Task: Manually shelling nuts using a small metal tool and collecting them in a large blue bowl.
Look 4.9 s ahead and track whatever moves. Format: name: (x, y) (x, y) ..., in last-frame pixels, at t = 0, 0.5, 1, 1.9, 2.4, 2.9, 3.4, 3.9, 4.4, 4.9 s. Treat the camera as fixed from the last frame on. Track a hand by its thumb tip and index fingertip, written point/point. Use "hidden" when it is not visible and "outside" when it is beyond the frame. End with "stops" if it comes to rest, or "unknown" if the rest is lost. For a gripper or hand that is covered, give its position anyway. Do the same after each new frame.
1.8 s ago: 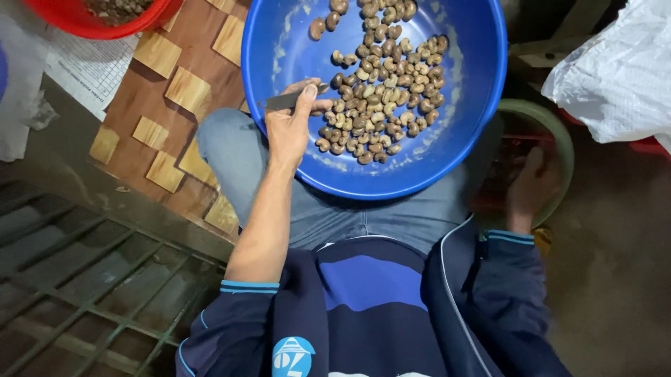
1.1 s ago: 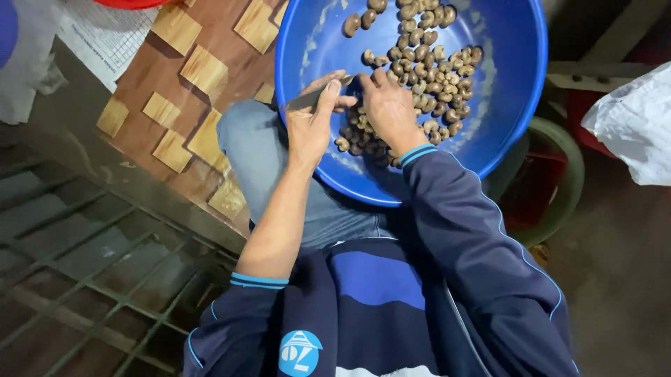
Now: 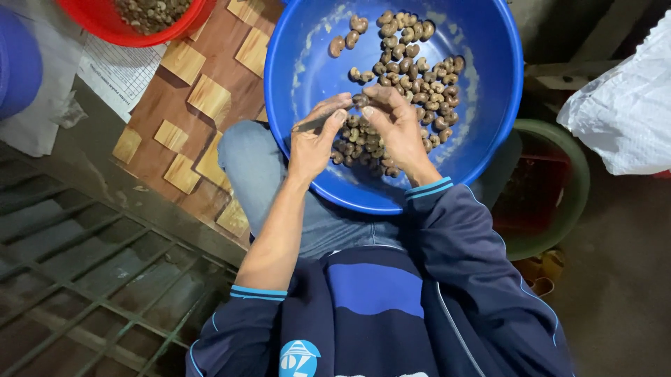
small flat metal knife: (320, 121) (323, 121) (326, 122) (323, 119) (323, 122) (323, 122) (319, 112) (316, 111) (308, 113) (323, 121)
left hand: (341, 110)/(350, 100) (343, 115)/(353, 105) (347, 116)/(356, 108) (345, 114)/(353, 106) (345, 115)/(353, 107) (348, 114)/(355, 107) (342, 106)/(344, 100) (336, 105)/(340, 98) (326, 105)/(330, 95) (346, 116)/(353, 107)
right hand: (367, 109)/(366, 91) (361, 119)/(367, 92) (365, 119)/(376, 80) (361, 120)/(374, 82) (364, 118)/(361, 97) (370, 116)/(364, 101) (536, 162)/(544, 143) (538, 138)/(541, 128) (373, 129)/(375, 115) (365, 122)/(364, 99)

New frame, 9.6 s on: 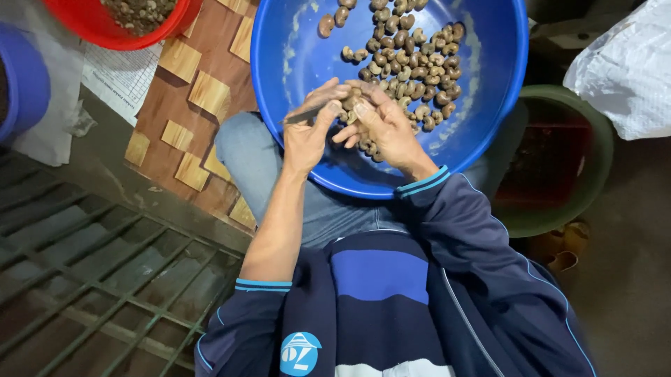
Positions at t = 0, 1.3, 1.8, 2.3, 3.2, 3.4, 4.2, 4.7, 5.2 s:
small flat metal knife: (312, 113) (305, 99) (280, 97) (276, 100) (305, 105) (306, 108) (308, 112) stops
left hand: (338, 104)/(344, 97) (322, 91)/(326, 79) (293, 85)/(297, 69) (291, 88)/(296, 74) (324, 93)/(330, 84) (331, 97)/(339, 89) (335, 101)/(342, 94) stops
right hand: (361, 106)/(350, 82) (573, 160)/(589, 146) (362, 80)/(354, 53) (332, 51)/(319, 24) (346, 92)/(346, 78) (345, 105)/(345, 76) (342, 111)/(349, 88) (345, 108)/(363, 92) (342, 107)/(362, 94)

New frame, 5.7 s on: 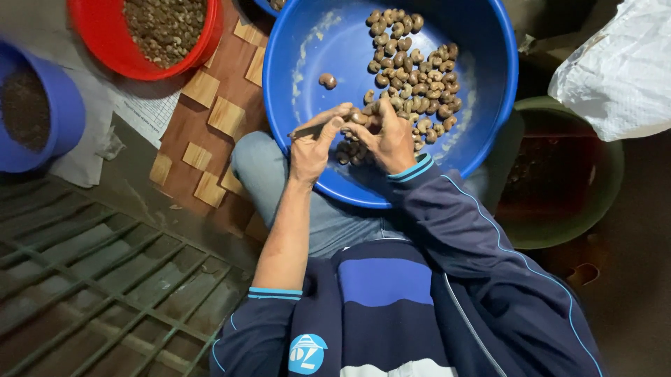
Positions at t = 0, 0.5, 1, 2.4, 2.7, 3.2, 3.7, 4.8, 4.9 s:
small flat metal knife: (317, 129) (321, 130) (316, 129) (321, 132) (320, 132) (318, 133) (318, 130) (314, 117) (311, 116)
left hand: (343, 118)/(348, 112) (342, 120)/(351, 111) (339, 117)/(345, 110) (343, 123)/(351, 113) (343, 123)/(350, 114) (345, 124)/(350, 115) (343, 120)/(349, 111) (335, 110)/(338, 101) (330, 108)/(332, 99)
right hand: (349, 125)/(370, 115) (352, 122)/(363, 108) (354, 121)/(359, 107) (352, 127)/(355, 106) (350, 124)/(357, 105) (352, 125)/(360, 109) (354, 126)/(359, 107) (566, 115)/(561, 116) (514, 99)/(522, 79)

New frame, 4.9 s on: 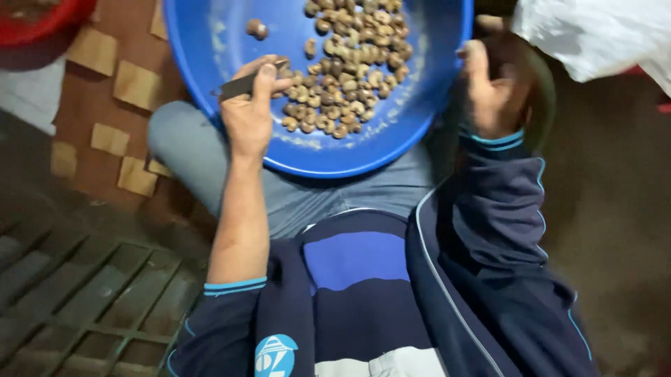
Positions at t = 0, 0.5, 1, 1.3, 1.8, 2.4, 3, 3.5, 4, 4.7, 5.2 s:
small flat metal knife: (248, 84) (234, 87) (233, 89) (232, 87) (212, 89) (243, 87) (259, 90) stops
handful of brown cashew nuts: hidden hidden hidden hidden hidden (295, 67) (304, 77) stops
left hand: (270, 72)/(272, 60) (253, 76)/(256, 63) (247, 75)/(252, 61) (243, 74)/(250, 58) (226, 70)/(227, 53) (262, 67)/(269, 54) (284, 81)/(292, 68) (286, 83)/(294, 70) (281, 82)/(292, 69) (281, 82)/(288, 65) (276, 82)/(287, 67)
right hand: (472, 48)/(481, 24) (309, 101)/(307, 89) (292, 80)/(291, 74) (306, 87)/(301, 83) (262, 53)/(243, 27) (297, 69)/(294, 56) (304, 82)/(296, 50) (308, 83)/(296, 55) (317, 77)/(300, 55) (313, 74)/(300, 49) (308, 79)/(300, 54)

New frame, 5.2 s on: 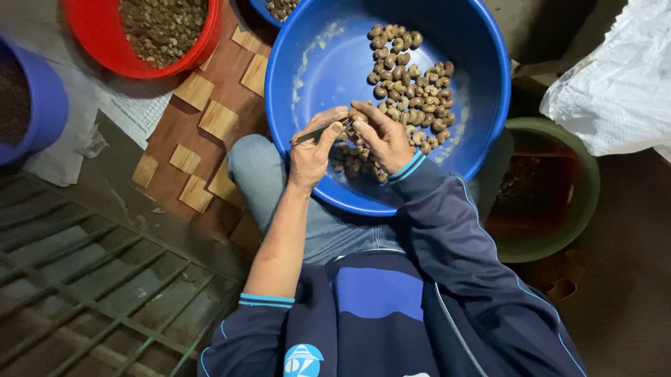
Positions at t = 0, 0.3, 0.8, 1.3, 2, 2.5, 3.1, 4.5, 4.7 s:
right hand: (359, 124)/(356, 104) (356, 128)/(353, 110) (360, 128)/(351, 118) (356, 128)/(353, 118) (352, 130)/(357, 108) (351, 133)/(356, 107) (353, 129)/(364, 110) (534, 168)/(552, 172) (549, 166)/(563, 166)

